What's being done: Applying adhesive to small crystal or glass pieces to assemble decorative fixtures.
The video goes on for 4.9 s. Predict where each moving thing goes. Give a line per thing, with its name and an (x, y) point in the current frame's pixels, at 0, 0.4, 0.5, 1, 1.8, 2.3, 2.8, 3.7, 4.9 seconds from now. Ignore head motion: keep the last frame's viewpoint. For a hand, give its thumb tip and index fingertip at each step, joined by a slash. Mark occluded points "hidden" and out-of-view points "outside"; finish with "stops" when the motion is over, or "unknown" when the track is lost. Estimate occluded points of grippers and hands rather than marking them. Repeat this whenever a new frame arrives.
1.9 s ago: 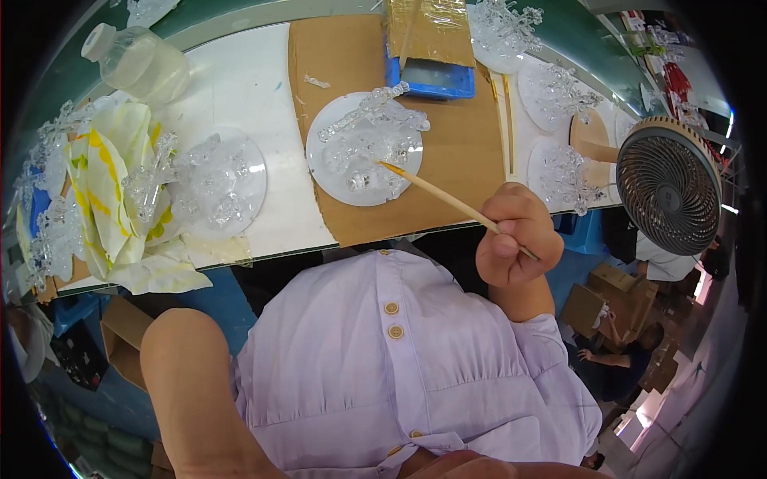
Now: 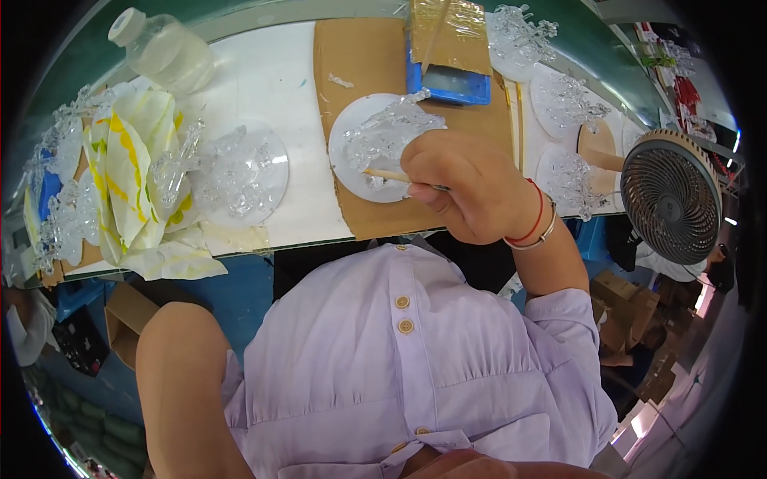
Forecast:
wooden glue brush: (401, 177) (394, 185) (400, 184) (403, 190) (404, 163) (430, 142) (464, 155) (465, 187) (419, 195)
crystal ornament on round white base: hidden outside outside outside (289, 46) (286, 55) stops
tall crystal ornament on round white base: (381, 143) (381, 143) (381, 143) (381, 143) (381, 143) (381, 143) (400, 150) (404, 150) (404, 143)
right hand: (415, 181)/(417, 175) (416, 231)/(421, 231) (416, 233)/(426, 235) (409, 243)/(420, 240) (394, 172)/(411, 171) (416, 143)/(438, 144) (482, 152)/(487, 150) (499, 207)/(497, 189) (425, 216)/(433, 212)

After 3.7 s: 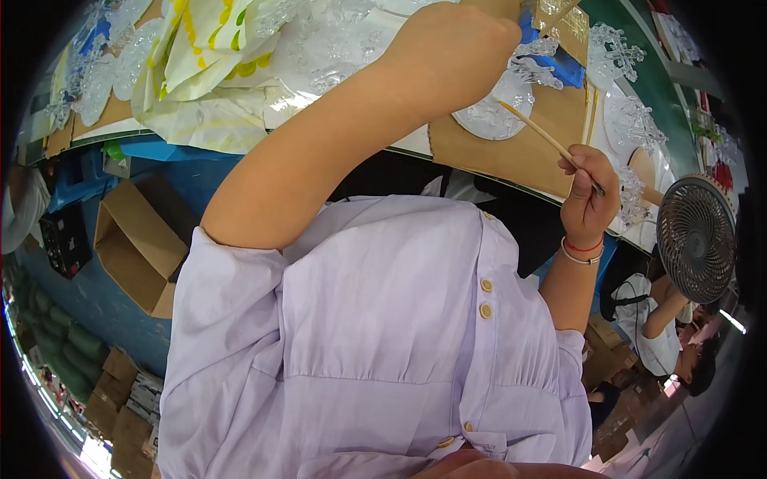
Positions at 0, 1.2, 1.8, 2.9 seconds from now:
wooden glue brush: (551, 143) (516, 130) (553, 154) (576, 159)
tall crystal ornament on round white base: (499, 96) (499, 90) (492, 91) (480, 92)
left hand: (489, 45)/(481, 49) (489, 52)/(486, 50) (477, 64)/(481, 52) (453, 71)/(454, 54)
right hand: (579, 170)/(578, 155) (514, 153)/(525, 149) (564, 169)/(570, 169) (581, 166)/(587, 167)

